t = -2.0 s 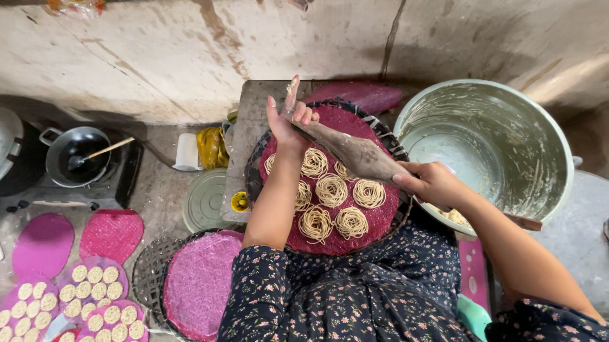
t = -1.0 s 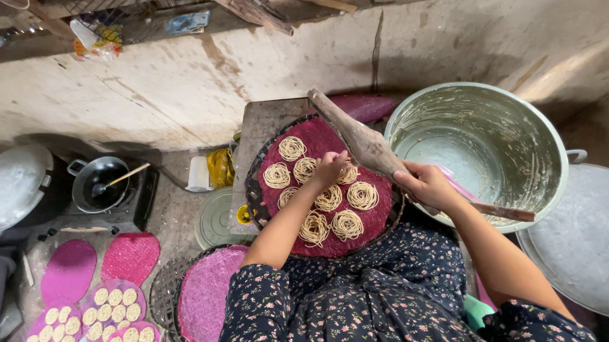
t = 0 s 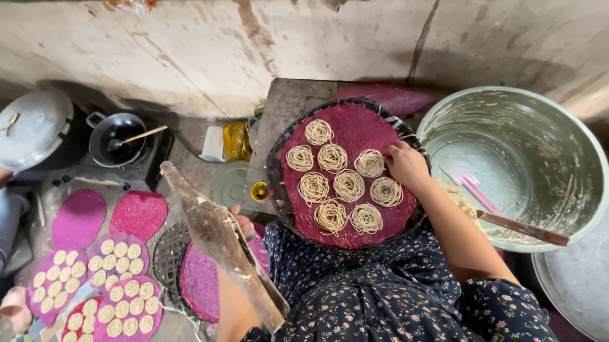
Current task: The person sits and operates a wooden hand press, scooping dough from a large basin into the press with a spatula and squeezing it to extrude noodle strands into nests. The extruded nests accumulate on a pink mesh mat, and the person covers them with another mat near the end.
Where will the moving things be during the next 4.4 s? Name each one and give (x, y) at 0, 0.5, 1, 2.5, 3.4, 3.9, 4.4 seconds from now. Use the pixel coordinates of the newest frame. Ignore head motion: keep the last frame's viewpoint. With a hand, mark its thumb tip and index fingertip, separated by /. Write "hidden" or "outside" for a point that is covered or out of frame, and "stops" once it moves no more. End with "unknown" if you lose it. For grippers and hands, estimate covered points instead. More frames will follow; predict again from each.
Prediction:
wooden press plunger half: (221, 237) (218, 235) (233, 239) (253, 235) (490, 235) (588, 212) (479, 186)
wooden press barrel half: (228, 249) (236, 249) (253, 255) (267, 247) (456, 226) (428, 203) (390, 172)
wooden spatula: (504, 222) (504, 222) (504, 222) (504, 222) (504, 222) (504, 222) (508, 237)
black woven tray lined with dark pink mesh: (348, 174) (348, 174) (348, 173) (362, 174) (353, 175) stops
left hand: (214, 217)/(224, 207) (217, 219)/(229, 215) (236, 217)/(249, 220) (256, 215)/(275, 211) (441, 233)/(438, 227) (445, 222)/(456, 195) (425, 190)/(422, 168)
right hand: (387, 159)/(386, 154) (468, 189)/(469, 186) (426, 170)/(424, 173) (405, 236)/(406, 237) (478, 246)/(486, 228) outside (511, 230)/(509, 233)

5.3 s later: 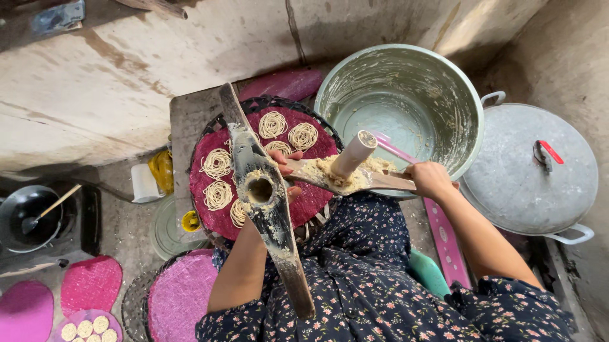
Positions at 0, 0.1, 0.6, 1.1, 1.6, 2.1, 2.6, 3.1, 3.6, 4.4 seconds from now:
wooden press plunger half: (343, 175) (342, 178) (345, 210) (364, 198) (369, 182) (368, 188) (368, 190) (368, 199) (367, 193) (368, 193)
wooden press barrel half: (259, 189) (256, 192) (323, 172) (357, 150) (355, 131) (358, 139) (332, 134) (355, 146) (345, 141) (335, 135)
wooden spatula: (409, 177) (408, 178) (446, 150) (430, 118) (473, 87) (432, 120) (450, 117) (417, 122) (443, 115) (443, 119)
left hand: (302, 192)/(289, 175) (297, 194)/(285, 175) (328, 187)/(324, 167) (337, 167)/(338, 158) (347, 142)/(343, 133) (340, 148)/(344, 140) (331, 137)/(329, 133) (348, 155)/(344, 147) (342, 148)/(337, 143) (336, 138)/(337, 128)
right hand: (412, 182)/(406, 178) (413, 182)/(412, 177) (476, 170)/(470, 156) (409, 139)/(402, 126) (456, 101)/(470, 84) (411, 141)/(405, 127) (453, 132)/(462, 113) (386, 149)/(392, 133) (442, 130)/(451, 111) (440, 129)/(439, 120)

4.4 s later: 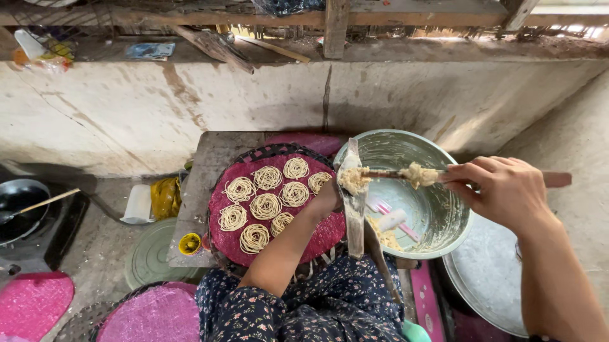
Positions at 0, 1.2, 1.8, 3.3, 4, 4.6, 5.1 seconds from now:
wooden press plunger half: (373, 242) (387, 246) (327, 205) (327, 190) (375, 172) (356, 185) (353, 186)
wooden press barrel half: (352, 185) (371, 186) (258, 167) (306, 198) (344, 197) (334, 195) (331, 194)
wooden spatula: (452, 177) (420, 206) (408, 237) (386, 225) stops
left hand: (353, 187)/(354, 180) (371, 192)/(368, 186) (283, 184)/(282, 163) (314, 212)/(314, 195) (309, 146)/(322, 101) (269, 127)/(282, 134) (261, 122)/(274, 131)
right hand: (450, 182)/(450, 175) (419, 208)/(425, 203) (394, 235)/(399, 231) (333, 239)/(341, 174) (428, 221)/(384, 216) (396, 220)/(383, 219) (395, 227)/(385, 214)

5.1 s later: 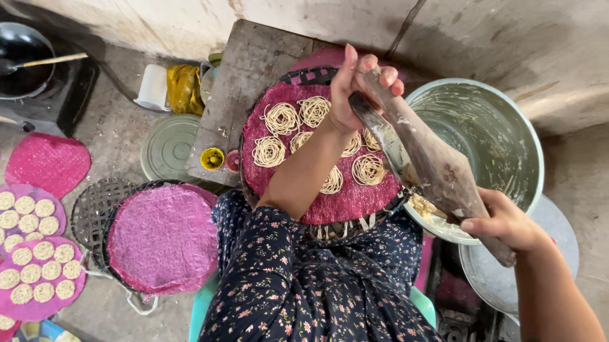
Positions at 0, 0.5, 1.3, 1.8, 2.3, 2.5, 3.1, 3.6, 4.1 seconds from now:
wooden press plunger half: (442, 171) (432, 184) (449, 175) (405, 195) (402, 200) (410, 211) (405, 219) (408, 214) (483, 191)
wooden press barrel half: (407, 171) (402, 182) (415, 163) (376, 199) (371, 199) (384, 210) (380, 220) (384, 213) (451, 191)
left hand: (347, 47)/(368, 71) (343, 64)/(374, 80) (402, 136)/(393, 127) (312, 77)/(358, 68) (300, 78)/(343, 67) (309, 90)/(350, 83) (309, 102)/(354, 97) (367, 182)/(373, 186) (299, 148)/(301, 124)
right hand: (468, 227)/(452, 200) (455, 239)/(439, 212) (460, 236)/(451, 208) (434, 236)/(409, 224) (429, 248)/(413, 229) (439, 261)/(424, 229) (433, 272)/(420, 241) (430, 267)/(421, 238) (475, 262)/(453, 242)

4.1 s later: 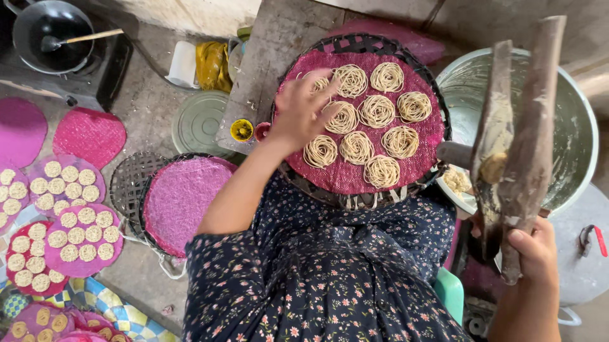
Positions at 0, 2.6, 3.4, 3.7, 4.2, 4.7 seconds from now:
wooden press plunger half: (529, 161) hidden (553, 175) (571, 186) (582, 199) (579, 211)
wooden press barrel half: (492, 161) hidden (516, 170) (533, 181) (548, 188) (545, 196)
light pink round mesh mat: (190, 206) (187, 207) (91, 126) (279, 60) (419, 116) (371, 123)
left hand: (333, 113)/(335, 88) (164, 245)/(165, 247) (134, 127)/(117, 102) (308, 68)/(320, 4) (346, 39)/outside (343, 64)/(362, 19)

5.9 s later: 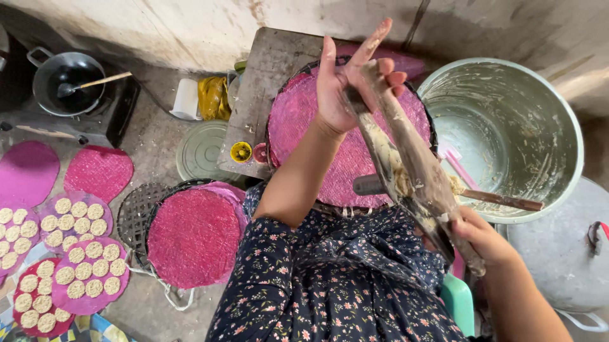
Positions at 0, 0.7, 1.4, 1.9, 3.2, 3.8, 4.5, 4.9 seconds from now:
wooden press plunger half: (426, 176) (393, 163) (378, 158) (394, 177) (337, 132) (322, 137) (318, 137) (311, 135)
wooden press barrel half: (396, 179) (376, 167) (360, 165) (381, 187) (328, 146) (314, 148) (310, 148) (303, 145)
left hand: (324, 41)/(388, 28) (295, 61)/(333, 43) (265, 52)/(301, 25) (329, 96)/(367, 103) (238, 55)/(271, 32) (197, 53)/(238, 24) (199, 58)/(241, 37) (280, 113)/(294, 132)
right hand: (460, 225)/(428, 217) (418, 193)/(414, 202) (406, 201)/(404, 182) (423, 219)/(420, 197) (373, 152)/(366, 167) (364, 161)/(362, 157) (352, 163)/(357, 147) (346, 164)/(346, 154)

